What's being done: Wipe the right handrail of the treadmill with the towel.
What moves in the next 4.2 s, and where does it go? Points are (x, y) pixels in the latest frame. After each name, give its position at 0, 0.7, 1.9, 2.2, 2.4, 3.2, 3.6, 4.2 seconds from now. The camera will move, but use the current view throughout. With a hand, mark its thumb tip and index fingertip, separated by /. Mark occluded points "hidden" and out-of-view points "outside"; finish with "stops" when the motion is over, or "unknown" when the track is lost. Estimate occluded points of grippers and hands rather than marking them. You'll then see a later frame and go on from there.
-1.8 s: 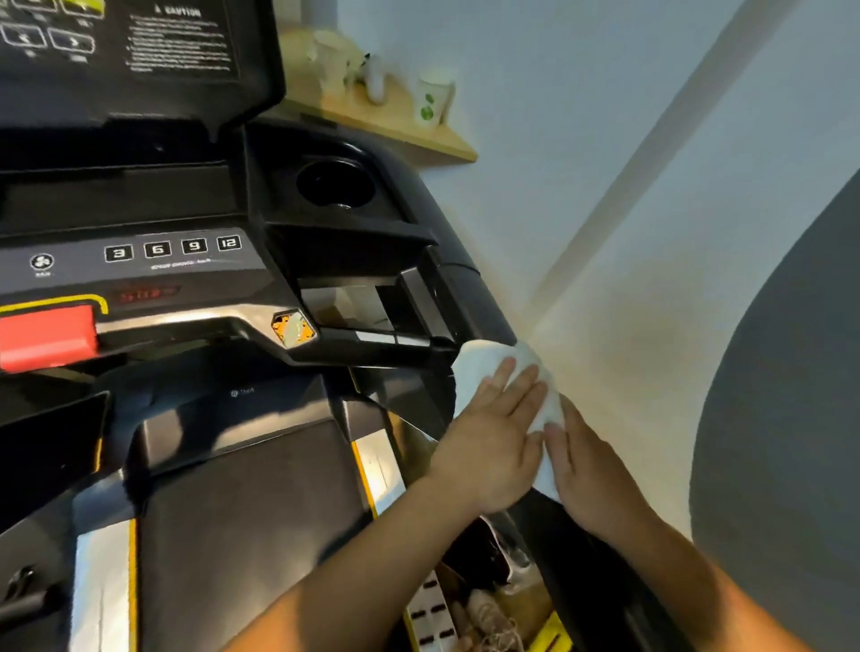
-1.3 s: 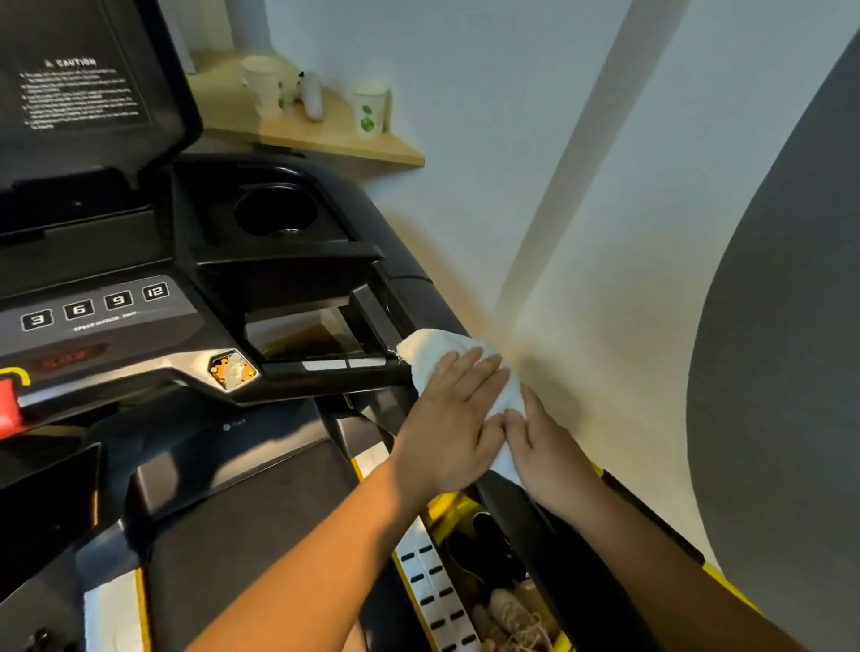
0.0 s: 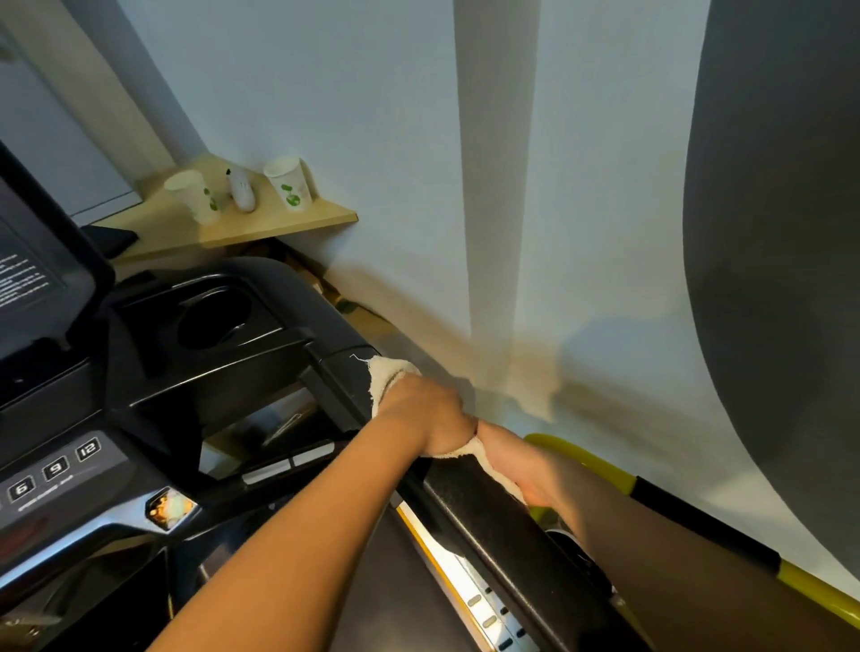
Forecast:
white towel: (437, 423) (413, 442) (417, 486) (427, 458) (446, 478) (523, 532) (551, 560) (579, 604)
left hand: (467, 406)/(445, 420) (454, 443)/(460, 401) (448, 515)/(417, 474) (454, 465)/(433, 408) (482, 501)/(464, 445) (578, 534)/(535, 491) (634, 583)/(591, 581) outside/(610, 584)
right hand: (462, 417)/(457, 430) (460, 431)/(452, 419) (427, 519)/(397, 471) (463, 456)/(450, 439) (487, 486)/(482, 479) (585, 557)/(562, 548) (615, 606)/(592, 601) (629, 632)/(613, 611)

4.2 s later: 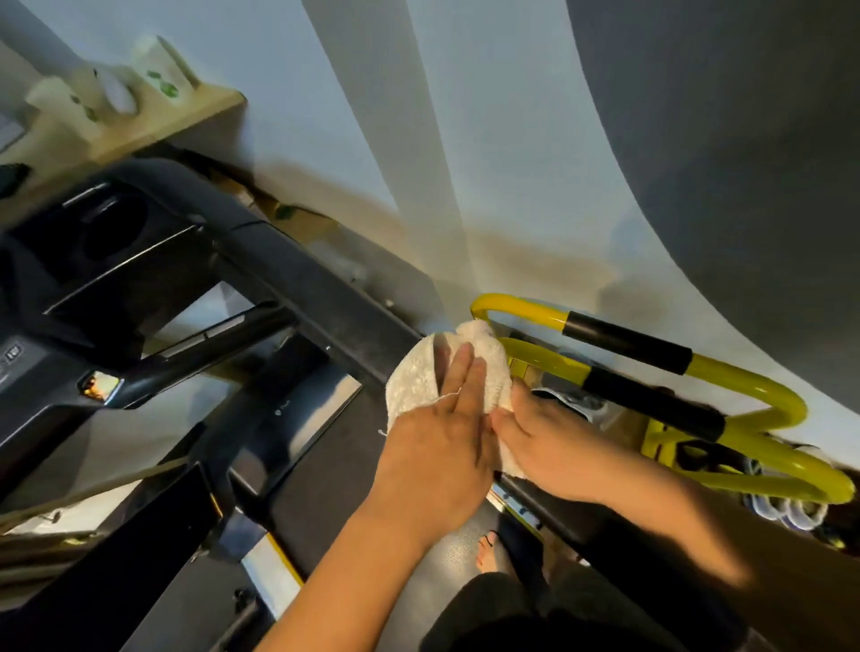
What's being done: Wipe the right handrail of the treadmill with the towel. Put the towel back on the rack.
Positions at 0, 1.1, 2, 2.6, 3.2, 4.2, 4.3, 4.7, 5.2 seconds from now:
white towel: (454, 393) (431, 444) (481, 449) (508, 471) (524, 436) (598, 473) (575, 459) (643, 510) (691, 561)
left hand: (495, 421)/(482, 374) (459, 458)/(402, 432) (518, 499)/(509, 462) (566, 476)/(524, 423) (596, 463)/(552, 406) (638, 471)/(596, 480) (626, 473)/(593, 477) (675, 500)/(644, 513) (782, 612)/(717, 541)
right hand: (495, 405)/(494, 398) (473, 455)/(449, 402) (491, 488)/(477, 440) (566, 487)/(531, 428) (588, 450)/(565, 435) (640, 498)/(613, 496) (628, 495)/(597, 492) (684, 532)/(659, 535) (764, 635)/(711, 579)

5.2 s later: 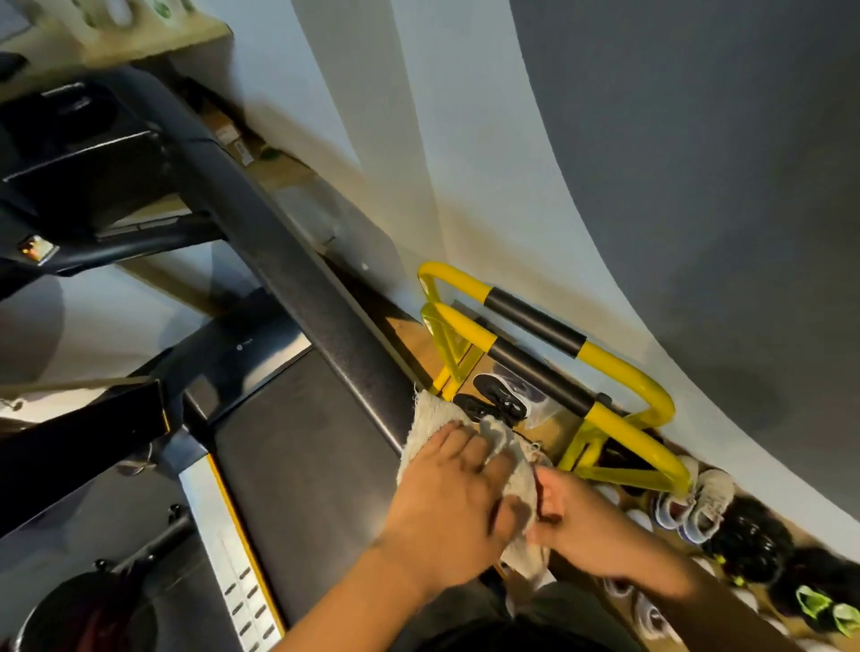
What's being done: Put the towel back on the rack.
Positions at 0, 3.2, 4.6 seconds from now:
white towel: (481, 470) (457, 542) outside
left hand: (517, 503)/(504, 458) (449, 555)/(435, 527) outside
right hand: (523, 536)/(498, 491) (480, 550)/(450, 496) outside

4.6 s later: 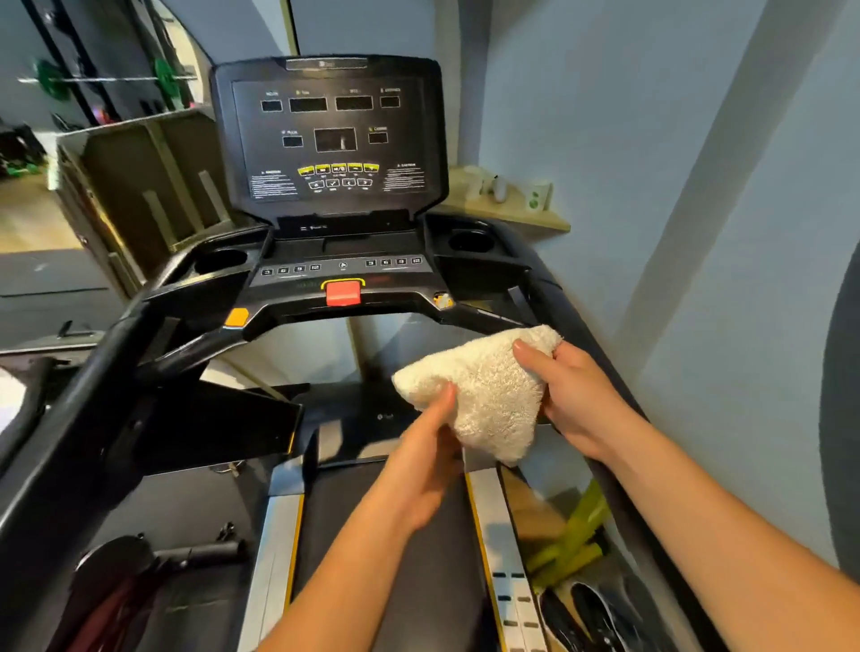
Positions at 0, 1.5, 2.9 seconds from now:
white towel: (484, 387) (435, 83) outside
left hand: (450, 380)/(479, 395) (409, 19)/(414, 26) outside
right hand: (514, 347)/(508, 341) (451, 84)/(449, 76) outside

